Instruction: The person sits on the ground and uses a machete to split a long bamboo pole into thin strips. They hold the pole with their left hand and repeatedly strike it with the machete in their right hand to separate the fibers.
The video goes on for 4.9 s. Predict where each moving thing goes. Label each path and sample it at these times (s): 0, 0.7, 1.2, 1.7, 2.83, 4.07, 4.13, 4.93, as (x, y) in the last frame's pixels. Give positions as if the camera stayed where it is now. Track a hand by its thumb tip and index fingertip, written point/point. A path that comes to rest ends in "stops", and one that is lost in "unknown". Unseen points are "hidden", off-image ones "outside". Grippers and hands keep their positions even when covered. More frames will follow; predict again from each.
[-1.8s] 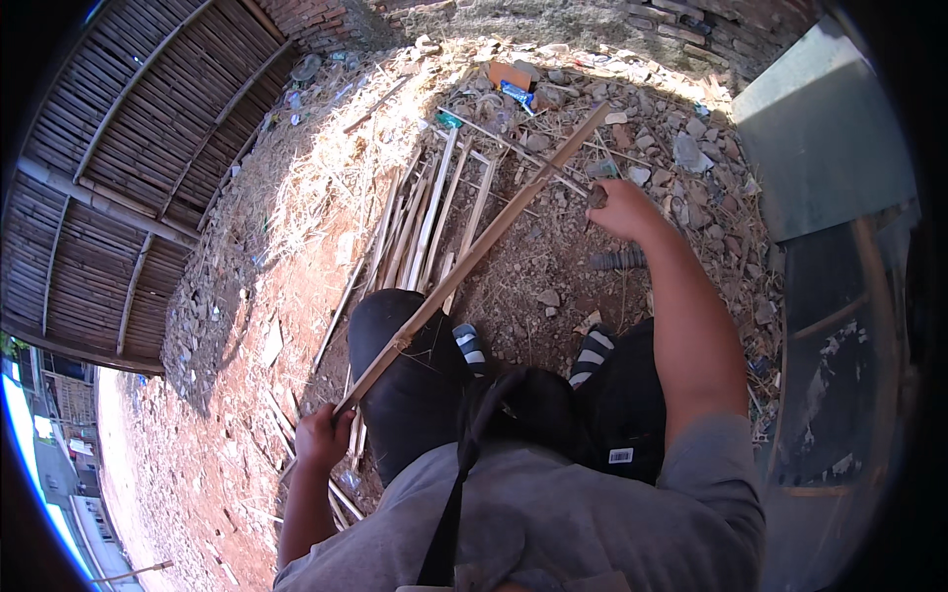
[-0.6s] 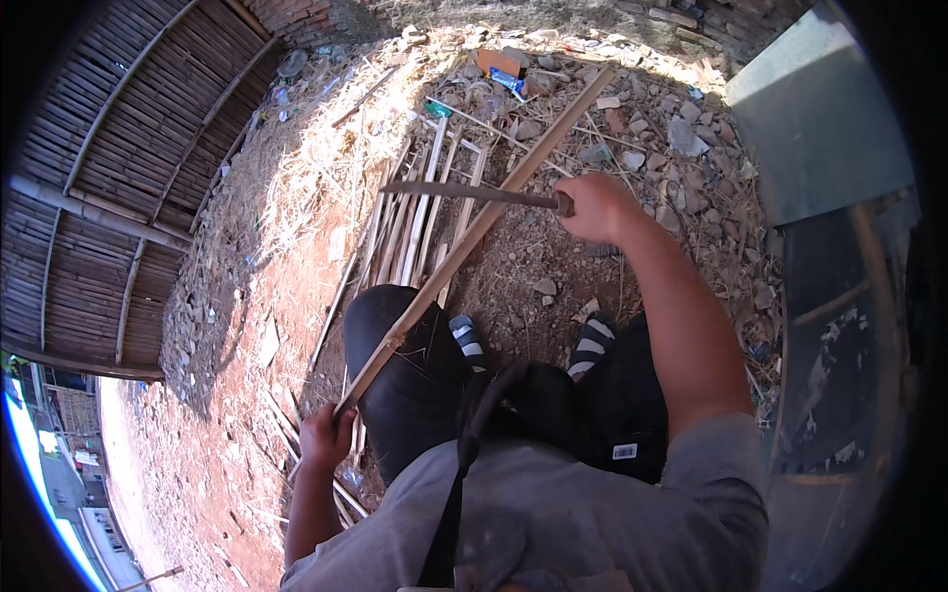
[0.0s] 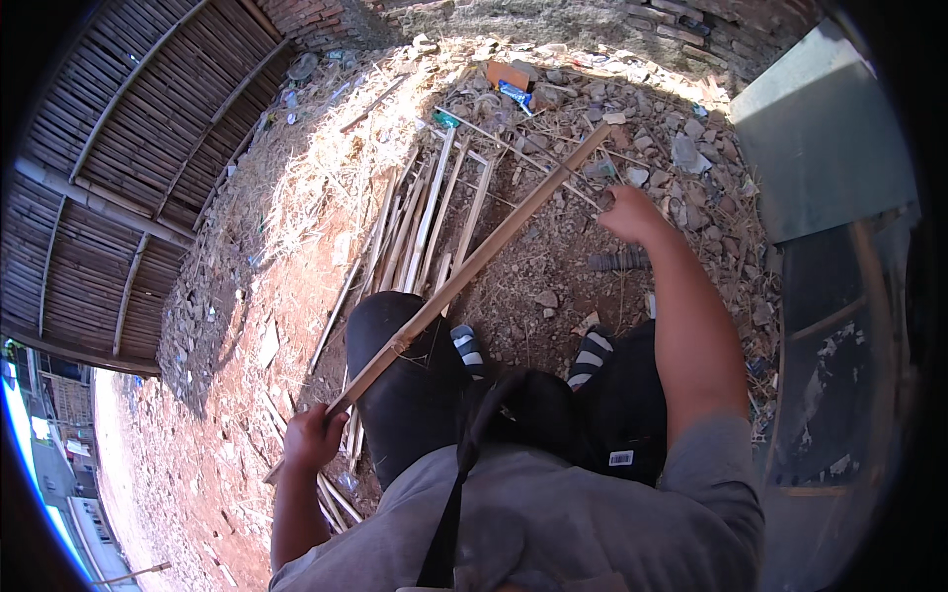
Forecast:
long bamboo strip: (444, 295) (452, 289) (429, 319) (445, 294) (441, 289) (458, 283) (454, 294) (448, 299)
machete: (575, 178) (531, 180) (509, 233) (464, 245) (487, 195) (492, 200) (508, 189) (510, 184)
left hand: (343, 416)/(329, 419) (335, 451)/(317, 451) (365, 420)/(335, 407) (361, 417)/(344, 426) (356, 416)/(350, 421) (352, 411)/(345, 416) stops
right hand: (604, 210)/(604, 204) (597, 225)/(600, 211) (588, 252)/(582, 241) (548, 259)/(550, 242) (550, 247)/(553, 233) (569, 251)/(578, 234) (571, 249)/(582, 234) (583, 243)/(579, 235)

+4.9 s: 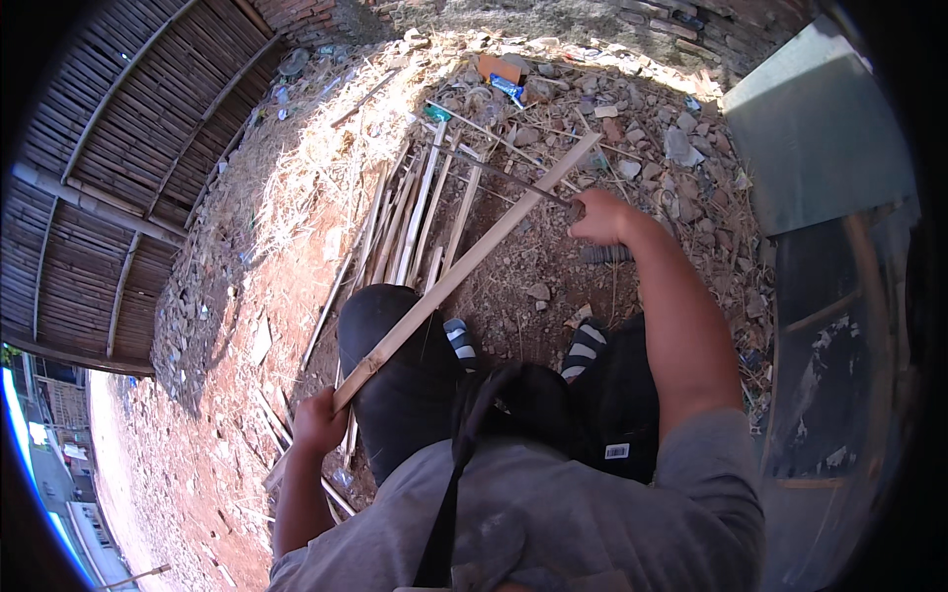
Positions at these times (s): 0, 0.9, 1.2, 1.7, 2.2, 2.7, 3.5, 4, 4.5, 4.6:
long bamboo strip: (441, 290) (449, 272) (442, 297) (447, 292) (445, 304) (449, 288) (438, 293) (445, 282) (441, 263) (444, 262)
machete: (504, 175) (472, 221) (493, 202) (474, 219) (478, 236) (474, 236) (610, 148) (541, 127) (475, 185) (463, 198)
left hand: (341, 404)/(333, 407) (344, 405)/(338, 408) (341, 403)/(334, 408) (345, 402)/(338, 407) (338, 404)/(332, 408) (344, 401)/(339, 406) (350, 413)/(335, 410) (353, 412)/(342, 426) stops
right hand: (577, 234)/(573, 226) (552, 255)/(559, 231) (557, 247)/(566, 222) (557, 261)/(567, 236) (558, 267)/(558, 233) (566, 253)/(572, 221) (613, 193)/(628, 184) (580, 198)/(595, 185) (537, 234)/(553, 221) (530, 239)/(548, 224)

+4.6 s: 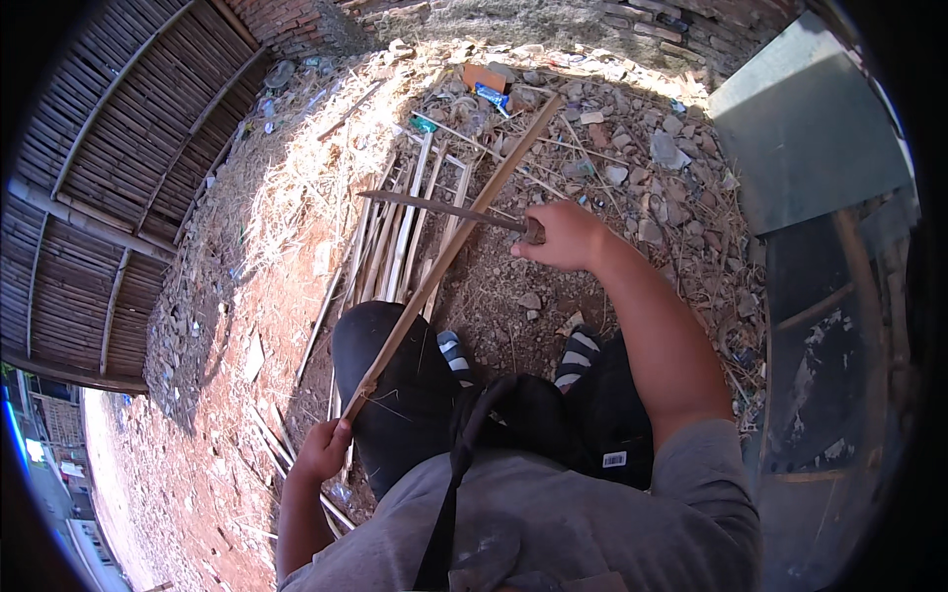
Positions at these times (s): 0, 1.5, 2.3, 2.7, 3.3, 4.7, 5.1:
long bamboo strip: (436, 275) (435, 313) (439, 293) (440, 296) (442, 288) stops
machete: (453, 212) (517, 200) (452, 226) (534, 179) (487, 201) (504, 190) (470, 216)
right hand: (521, 252)/(539, 236) (557, 247)/(569, 233) (528, 253)/(541, 238) (568, 223)/(577, 207) (562, 239)/(572, 222) (572, 238)/(578, 215) (547, 252)/(552, 236)

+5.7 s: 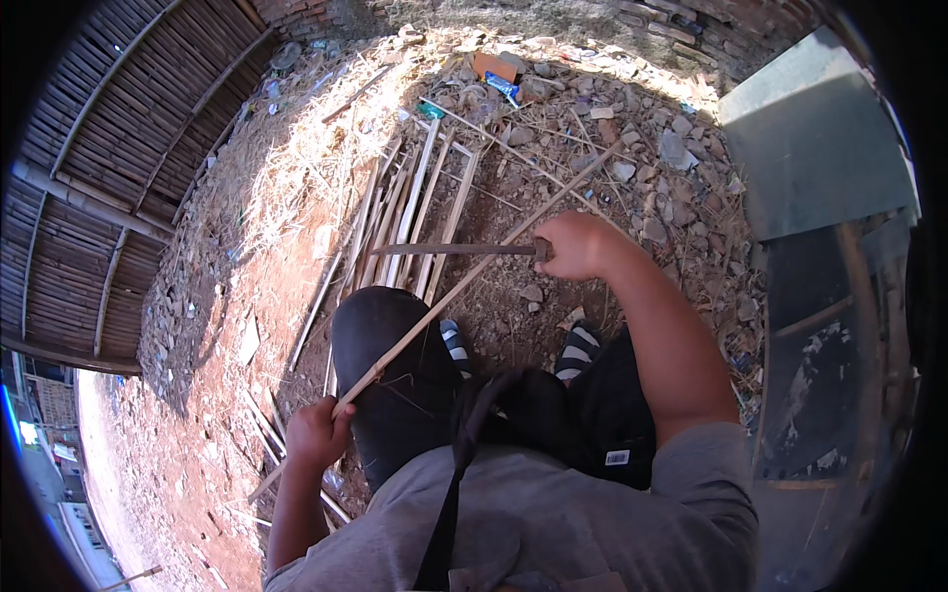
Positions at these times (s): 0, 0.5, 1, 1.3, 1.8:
long bamboo strip: (441, 303) (439, 287) (430, 292) (434, 291) (432, 279)
machete: (461, 249) (470, 224) (498, 189) (447, 252) (483, 191)
right hand: (544, 266)/(553, 248) (550, 264)/(553, 245) (560, 241)/(566, 228) (543, 258)/(543, 240) (556, 234)/(556, 221)

